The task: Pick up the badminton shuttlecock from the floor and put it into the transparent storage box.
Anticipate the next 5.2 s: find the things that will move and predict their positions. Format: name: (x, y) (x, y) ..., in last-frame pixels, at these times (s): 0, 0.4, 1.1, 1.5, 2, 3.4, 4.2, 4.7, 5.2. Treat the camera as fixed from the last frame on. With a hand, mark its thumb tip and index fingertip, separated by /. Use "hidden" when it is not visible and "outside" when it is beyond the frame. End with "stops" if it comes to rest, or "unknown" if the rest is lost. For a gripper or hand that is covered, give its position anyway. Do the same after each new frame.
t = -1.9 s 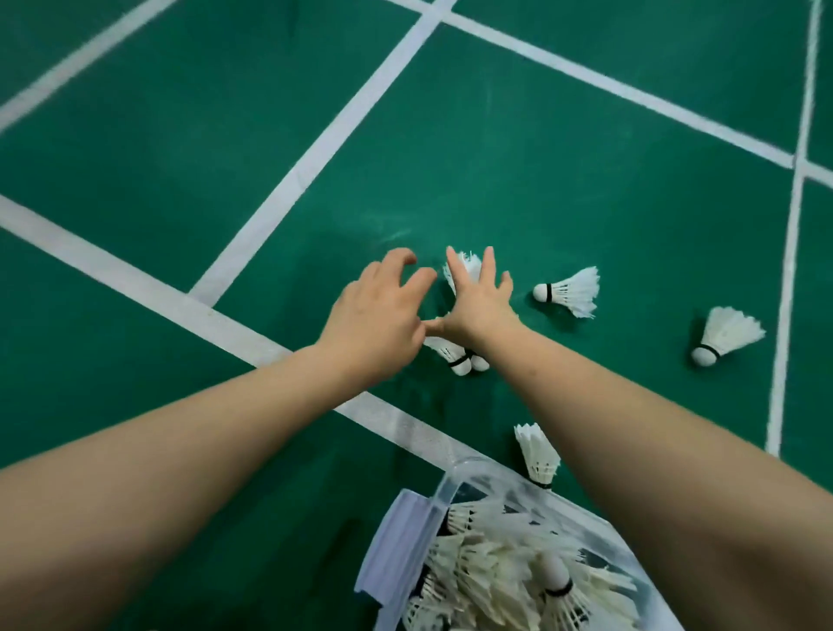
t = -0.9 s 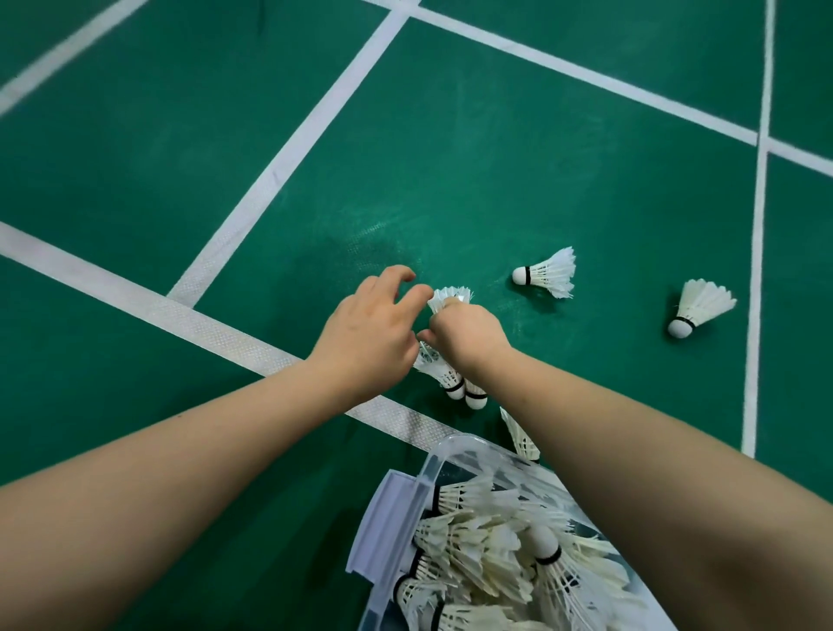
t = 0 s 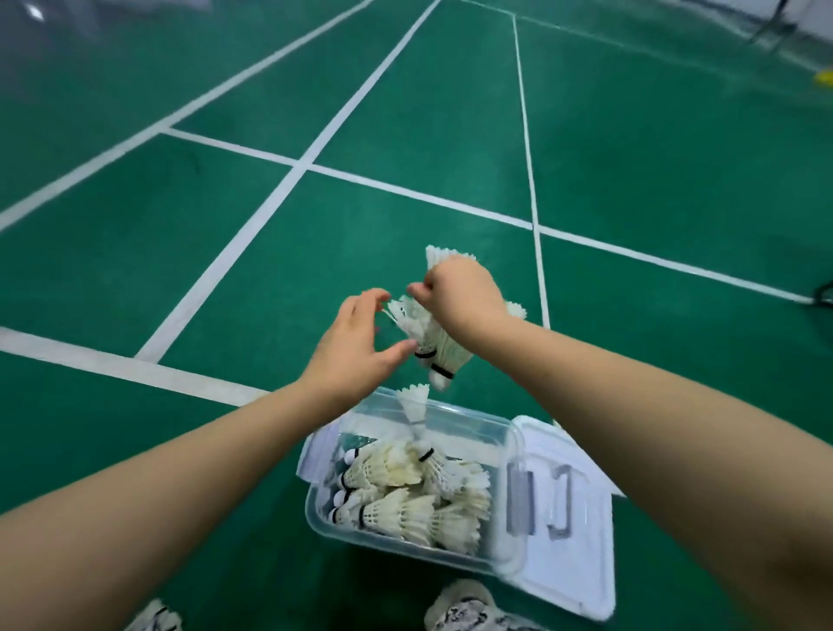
white feather shuttlecock: (445, 260) (462, 348) (470, 358) (484, 366) (500, 365) (495, 372) (505, 367) (500, 368) (469, 365)
white feather shuttlecock: (413, 324) (434, 456) (497, 480) (492, 471) (501, 472) (493, 481) hidden hidden hidden
white feather shuttlecock: (449, 358) (464, 475) (484, 454) (493, 445) (493, 445) (493, 445) (491, 446) (482, 444) (455, 405)
left hand: (415, 338)/(390, 290) (457, 429)/(430, 372) (488, 515)/(475, 462) (471, 501)/(458, 453) (484, 497)/(468, 449) (463, 524)/(488, 495) (485, 471)/(467, 427) (471, 462)/(464, 420) (443, 407)/(432, 378)
right hand: (412, 284)/(435, 305) (427, 376)/(455, 411) (442, 379)/(456, 400) (458, 376)/(465, 398) (479, 377)/(484, 400) (474, 384)/(478, 408) (482, 380)/(484, 401) (475, 386)/(478, 399) (437, 420)/(441, 390)

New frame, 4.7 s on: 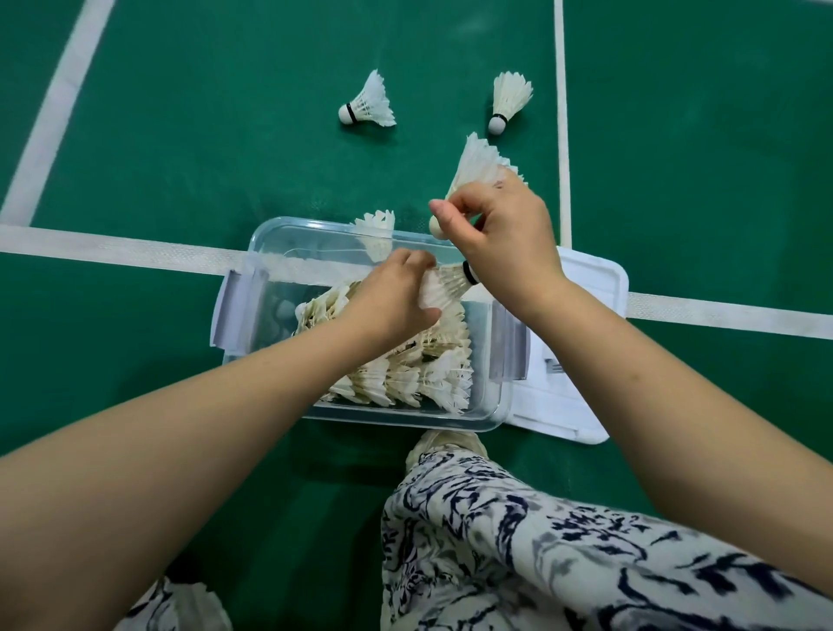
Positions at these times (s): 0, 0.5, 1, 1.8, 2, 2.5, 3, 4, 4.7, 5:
white feather shuttlecock: (478, 169) (425, 170) (456, 165) (461, 174) (458, 173) (457, 174) (458, 175) (458, 172) (436, 183) (429, 187)
white feather shuttlecock: (444, 285) (378, 231) (399, 221) (408, 228) (404, 228) (402, 228) (398, 228) (398, 225) (377, 231) (355, 219)
white feather shuttlecock: (399, 312) (399, 312) (399, 312) (433, 306) (413, 304) hidden hidden hidden (398, 319) (398, 319)
left hand: (442, 306)/(433, 254) (385, 239)/(367, 196) (366, 268)/(365, 248) (424, 311)/(431, 270) (418, 303)/(423, 261) (415, 298)/(417, 279) (402, 322)/(415, 306) (446, 342)/(443, 304) (413, 268)/(377, 210) (401, 247)/(365, 192)
right hand: (433, 199)/(441, 221) (377, 258)/(386, 213) (399, 258)/(417, 210) (413, 264)/(425, 214) (406, 264)/(421, 215) (404, 266)/(415, 218) (402, 267)/(416, 220) (399, 262)/(416, 221) (382, 265)/(394, 227) (366, 269)/(395, 241)

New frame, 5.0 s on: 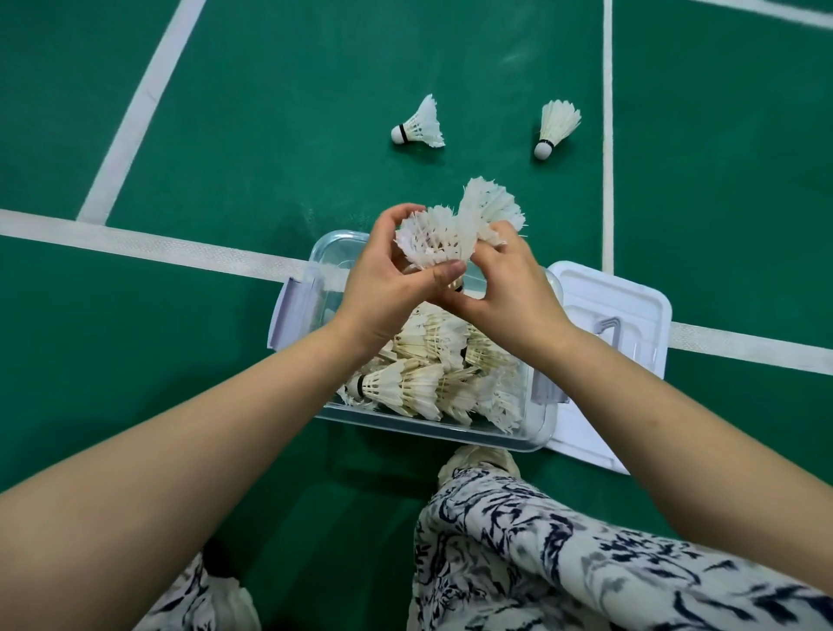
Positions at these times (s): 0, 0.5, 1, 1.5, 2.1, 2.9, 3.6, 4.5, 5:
white feather shuttlecock: (489, 211) (497, 213) (470, 251) (427, 275) (404, 281) hidden hidden hidden hidden
white feather shuttlecock: (435, 241) (395, 306) (392, 297) hidden hidden hidden hidden hidden hidden
white feather shuttlecock: hidden (423, 247) (423, 247) (423, 247) (423, 247) (423, 247) (423, 247) (439, 214) (423, 198)
cream feather shuttlecock: (556, 126) (556, 126) (556, 126) (556, 126) (556, 126) (556, 126) (556, 126) (477, 151) (431, 165)
left hand: (462, 266)/(429, 212) (393, 329)/(404, 266) (356, 292)/(389, 259) (418, 315)/(412, 236) (381, 299)/(399, 253) (414, 251)/(406, 195) (456, 208)/(436, 182) (434, 191)/(452, 183) (415, 172)/(444, 160)
right hand: (423, 286)/(450, 259) (492, 248)/(464, 223) (462, 262)/(460, 218) (436, 278)/(446, 270) (444, 267)/(443, 247) (460, 198)/(454, 184) (473, 147)/(480, 132) (532, 127)/(524, 125) (412, 119)/(420, 133)

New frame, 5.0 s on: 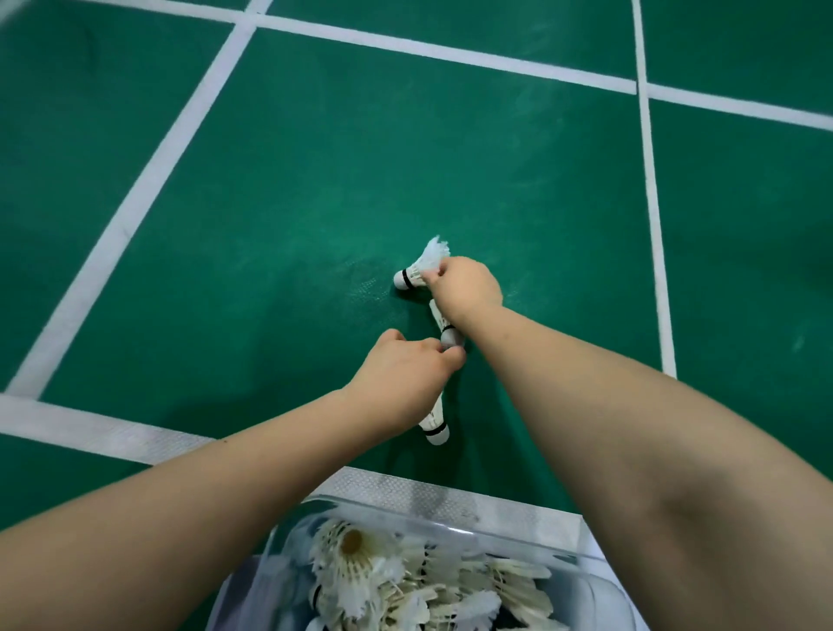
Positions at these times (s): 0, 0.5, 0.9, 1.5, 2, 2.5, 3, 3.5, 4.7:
white feather shuttlecock: (433, 419) (423, 444) outside outside (400, 622) outside hidden hidden hidden
white feather shuttlecock: (424, 265) (418, 272) (458, 300) (496, 571) (501, 621) outside (460, 585) (477, 600) hidden
cream feather shuttlecock: (445, 325) (460, 365) (540, 464) outside outside outside outside outside hidden
left hand: (424, 361)/(462, 340) (415, 371)/(437, 350) (445, 471)/(454, 432) outside outside outside/(390, 560) (396, 588)/(436, 529) (420, 595)/(459, 523) outside/(506, 548)
right hand: (422, 272)/(433, 284) (425, 276)/(436, 306) (465, 325)/(481, 341) (510, 606)/outside outside outside (462, 600)/(470, 614) (496, 601)/(509, 575) (527, 579)/(525, 568)

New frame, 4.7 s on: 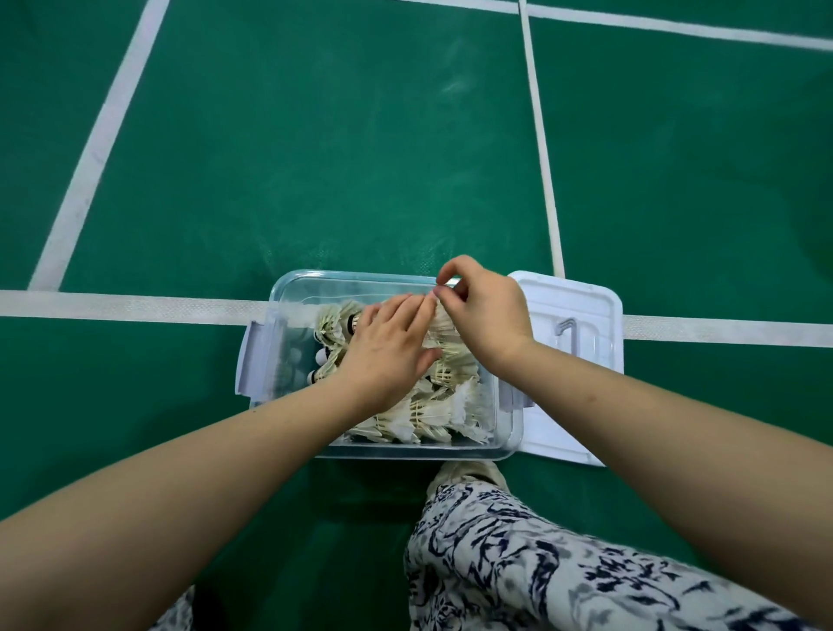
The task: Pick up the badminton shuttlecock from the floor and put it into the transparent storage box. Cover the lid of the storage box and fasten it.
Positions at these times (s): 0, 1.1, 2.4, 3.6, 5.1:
white box lid with gray handle: (565, 362) (565, 362) (599, 334) (412, 332) (385, 368)
left hand: (441, 345)/(430, 290) (464, 361)/(467, 296) (534, 341)/(528, 294) (238, 304)/(235, 283) (278, 329)/(250, 338)
right hand: (436, 281)/(436, 280) (477, 304)/(466, 303) (613, 289)/(589, 308) (407, 274)/(419, 304) (379, 332)/(392, 274)

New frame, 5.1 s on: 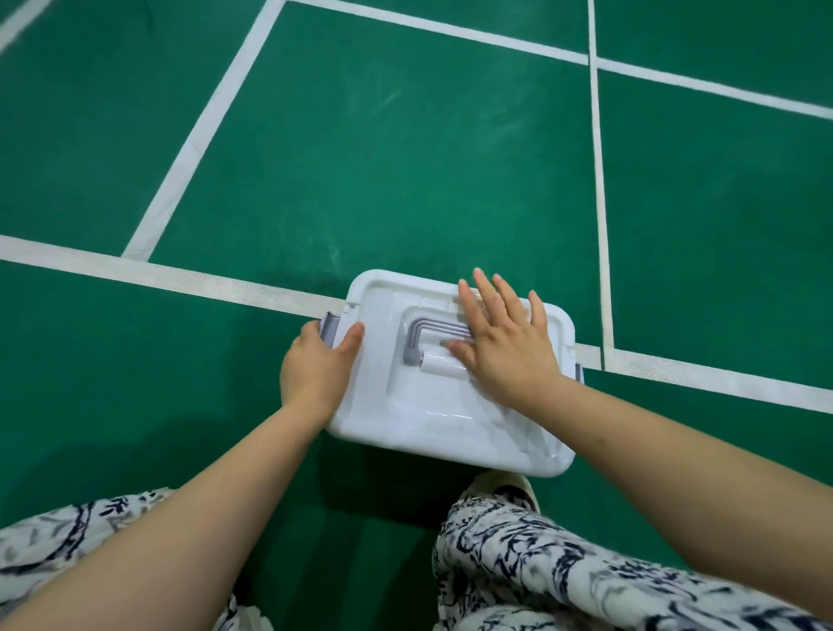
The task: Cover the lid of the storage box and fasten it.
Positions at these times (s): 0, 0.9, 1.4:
left hand: (353, 323)/(321, 328) (350, 321)/(331, 329) (350, 320)/(337, 343)
right hand: (447, 338)/(461, 287) (546, 349)/(563, 367) (564, 347)/(562, 366)

